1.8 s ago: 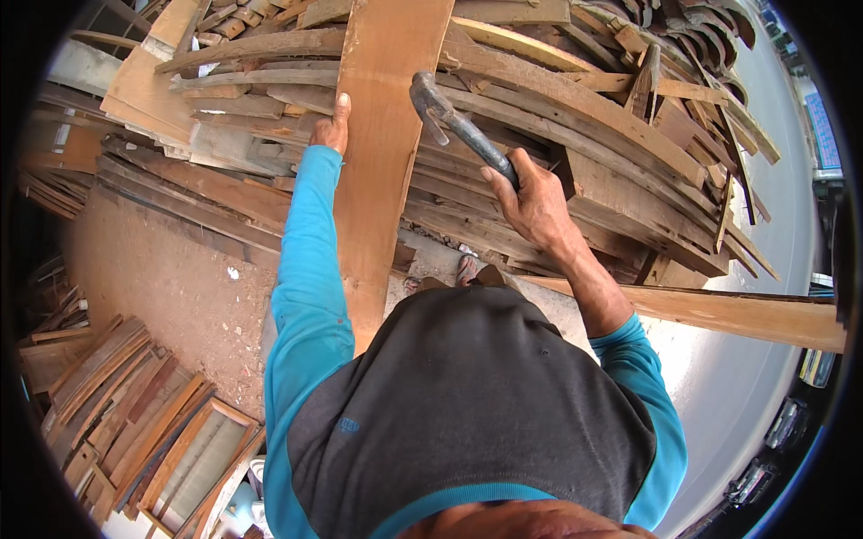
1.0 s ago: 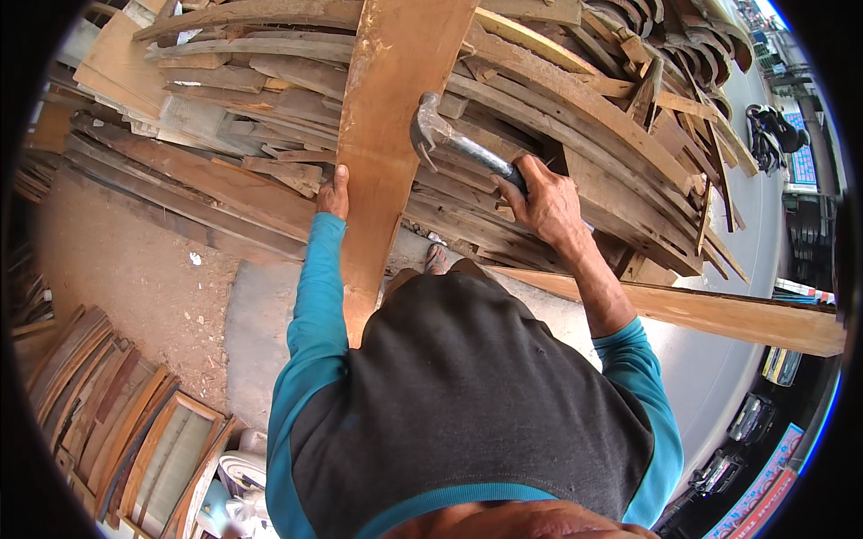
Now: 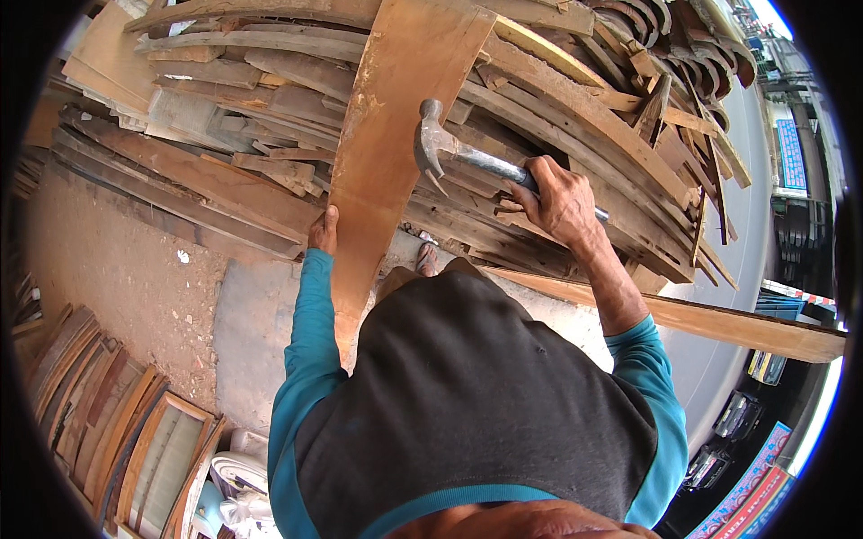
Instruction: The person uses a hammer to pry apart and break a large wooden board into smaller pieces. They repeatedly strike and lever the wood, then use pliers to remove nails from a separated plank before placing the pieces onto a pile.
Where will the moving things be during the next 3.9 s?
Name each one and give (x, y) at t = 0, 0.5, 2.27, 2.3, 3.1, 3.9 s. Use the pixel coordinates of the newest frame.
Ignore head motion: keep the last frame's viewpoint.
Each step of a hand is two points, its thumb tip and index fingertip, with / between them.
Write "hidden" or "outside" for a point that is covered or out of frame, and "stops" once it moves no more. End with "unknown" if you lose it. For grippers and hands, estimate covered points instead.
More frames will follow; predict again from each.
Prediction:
long plywood plank: (378, 175) (373, 171) (357, 226) (357, 228) (365, 229) (372, 152)
claw hammer: (485, 160) (496, 128) (534, 192) (532, 192) (483, 227) (489, 240)
left hand: (331, 206)/(334, 207) (333, 204)/(326, 202) (342, 211)/(318, 205) (343, 216)/(319, 209) (383, 251)/(362, 250) (406, 196)/(368, 162)
right hand: (512, 183)/(535, 176) (521, 167)/(542, 160) (520, 234)/(534, 243) (518, 236)/(533, 244) (489, 266)/(508, 262) (504, 275)/(506, 272)

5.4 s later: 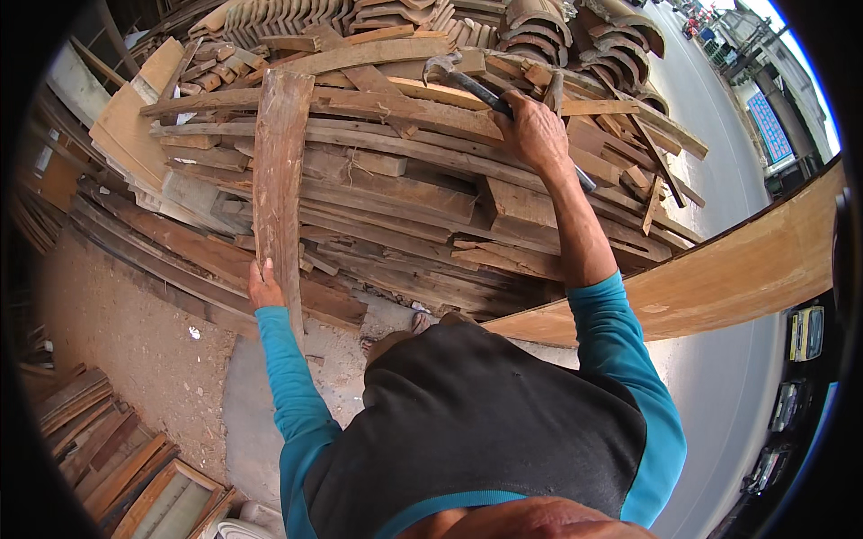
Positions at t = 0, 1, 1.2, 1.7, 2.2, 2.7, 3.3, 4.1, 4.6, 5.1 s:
long plywood plank: (276, 209) (273, 208) (274, 206) (258, 225) (155, 479) outside outside outside outside outside
left hand: (269, 260)/(256, 259) (259, 261)/(254, 263) (262, 257)/(256, 258) (249, 271)/(246, 270) (155, 494)/(154, 492) outside outside unknown
right hand: (496, 117)/(505, 107) (448, 108)/(461, 104) (435, 178)/(446, 176) (449, 250)/(459, 257) (377, 298)/(383, 295) (259, 378)/(261, 368) (209, 481)/(207, 473) (186, 518)/(184, 511) (237, 537)/(236, 536) outside

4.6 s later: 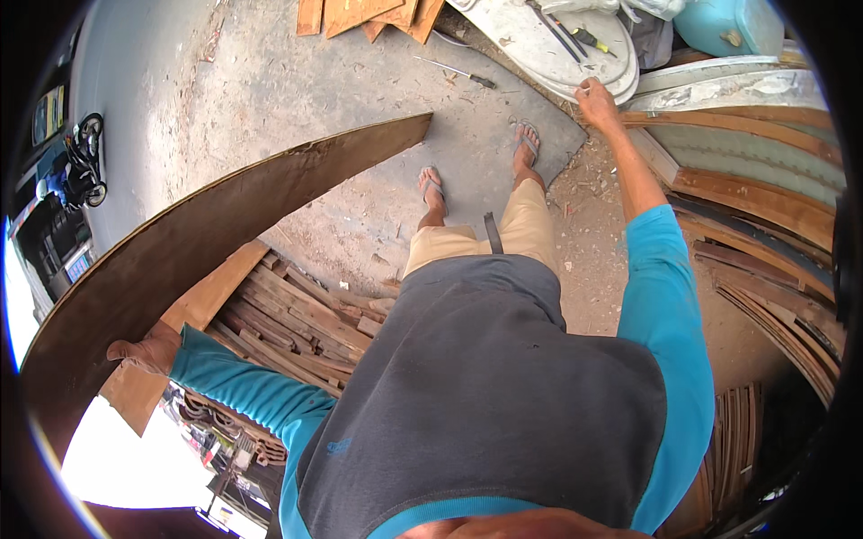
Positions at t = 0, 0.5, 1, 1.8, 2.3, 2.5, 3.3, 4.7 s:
long plywood plank: (175, 256) (194, 262) (202, 281) (146, 336) (85, 368) (97, 425) (189, 444) (150, 440)
black long-handled pincers: (557, 30) (546, 19) (541, 9) (386, 239) (422, 259) (443, 271) (295, 472) (267, 451)
left hand: (112, 359)/(95, 322) (110, 371)/(109, 352) (137, 385)/(133, 377) (153, 358)/(145, 344) (143, 380)/(134, 352) (151, 429)/(127, 412) (169, 473)/(140, 431) (154, 461)/(127, 421)
right hand: (576, 90)/(584, 86) (555, 38)/(556, 20) (555, 20)/(560, 7) (417, 202)/(404, 175) (454, 249)/(430, 219) (482, 258)/(450, 221) (339, 482)/(299, 424) (305, 453)/(267, 395)

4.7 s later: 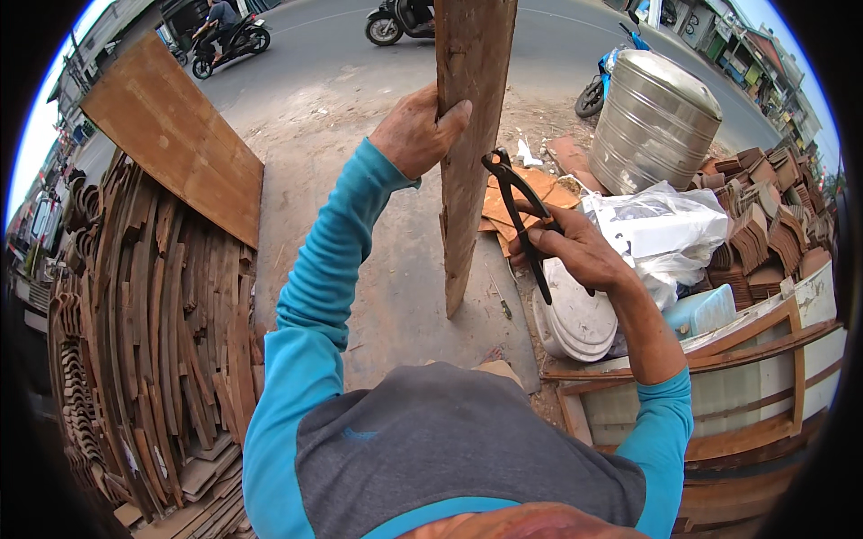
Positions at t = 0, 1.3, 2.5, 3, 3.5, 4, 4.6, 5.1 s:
long plywood plank: (472, 115) (463, 89) (463, 87) (460, 94) (441, 84) (443, 91) (446, 88) (441, 105)
black long-handled pincers: (522, 209) (507, 165) outside (510, 10) (571, 41) outside outside outside
left hand: (467, 108)/(464, 98) (453, 124)/(454, 107) (450, 127)/(452, 109) (448, 125)/(448, 105) (431, 144)/(433, 131) (430, 160)/(431, 145) (435, 159)/(437, 144) (423, 159)/(427, 146)
right hand: (537, 230)/(518, 211) (506, 181)/(500, 187) (575, 1)/outside (499, 38)/(525, 70) (570, 43)/(556, 47) outside outside outside

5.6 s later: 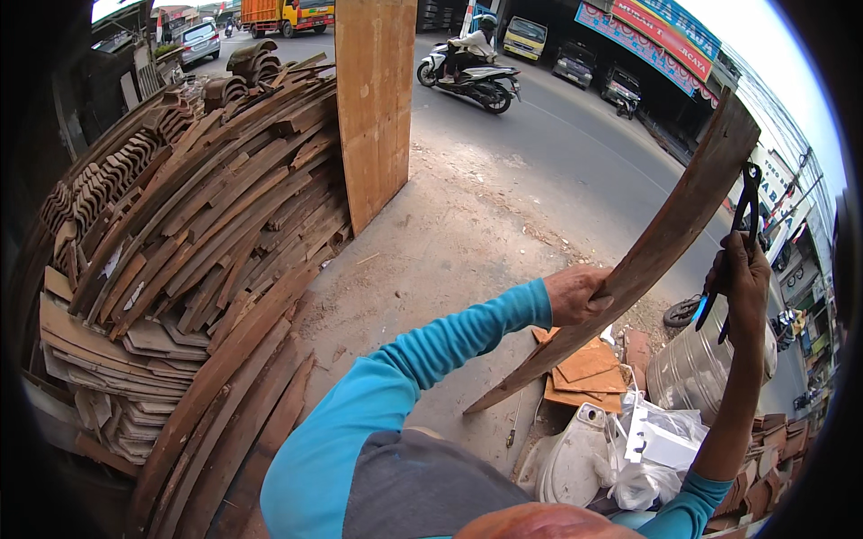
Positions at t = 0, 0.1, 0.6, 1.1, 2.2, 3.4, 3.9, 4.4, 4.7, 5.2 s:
long plywood plank: (641, 267) (632, 253) (606, 269) (611, 235) (576, 327) (602, 312) (504, 338) (484, 355) (453, 326) (421, 324)
black long-handled pincers: (740, 236) (748, 216) (686, 280) (673, 289) (510, 438) (541, 445) (533, 497) (523, 485) (522, 478) (521, 467)
left hand: (607, 300)/(613, 286) (598, 295)/(604, 279) (593, 279)/(590, 272) (595, 265)/(590, 259) (595, 291)/(597, 272) (616, 296)/(601, 274) (507, 286)/(520, 295) (483, 294)/(491, 308) (478, 291)/(477, 305) (425, 287)/(433, 296)
right hand: (738, 233)/(728, 245) (747, 220)/(738, 231) (688, 243)/(677, 253) (671, 286)/(659, 303) (508, 440)/(506, 433) (537, 444)/(533, 446) (530, 496)/(525, 496) (518, 496)/(517, 495) (510, 494)/(509, 494) (517, 478)/(515, 474)

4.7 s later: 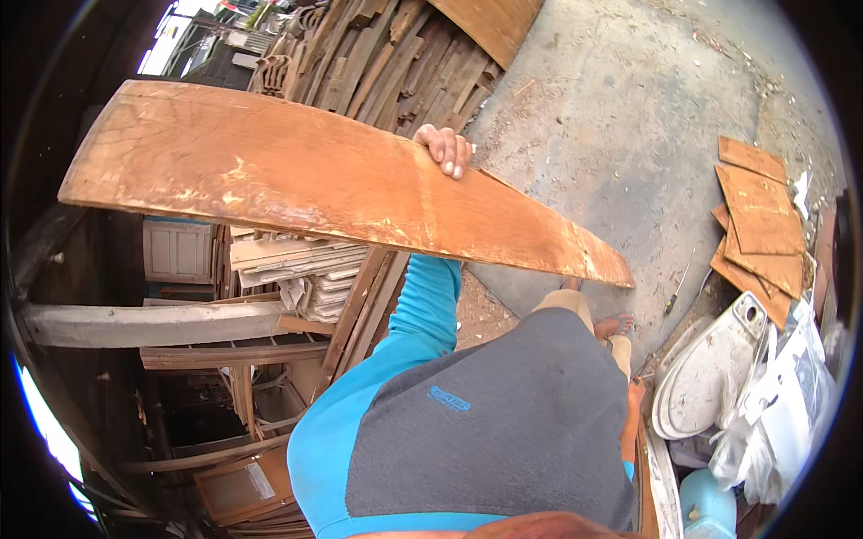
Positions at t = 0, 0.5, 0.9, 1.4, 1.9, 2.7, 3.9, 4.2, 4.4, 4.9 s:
long plywood plank: (378, 186) (418, 169) (427, 158) (383, 137) (439, 235) (494, 273) (652, 244) (660, 477) outside outside
black long-handled pincers: (639, 358) (648, 343) (652, 362) (650, 367) (648, 373) (644, 370) (489, 380) (465, 390) (458, 414) (428, 419)
left hand: (424, 136)/(445, 148) (410, 132)/(426, 137) (413, 119)/(424, 127) (418, 130)/(438, 137) (440, 158)/(442, 175) (467, 204)/(463, 223) (692, 127)/(739, 186) (653, 497)/(692, 471) outside outside
right hand: (624, 369)/(626, 369) (636, 356)/(641, 348) (641, 370)/(644, 366) (641, 353)/(638, 352) (643, 372)/(644, 370) (636, 374)/(635, 370) (484, 374)/(487, 373) (462, 384)/(464, 381) (455, 410)/(459, 407) (428, 418)/(431, 415)

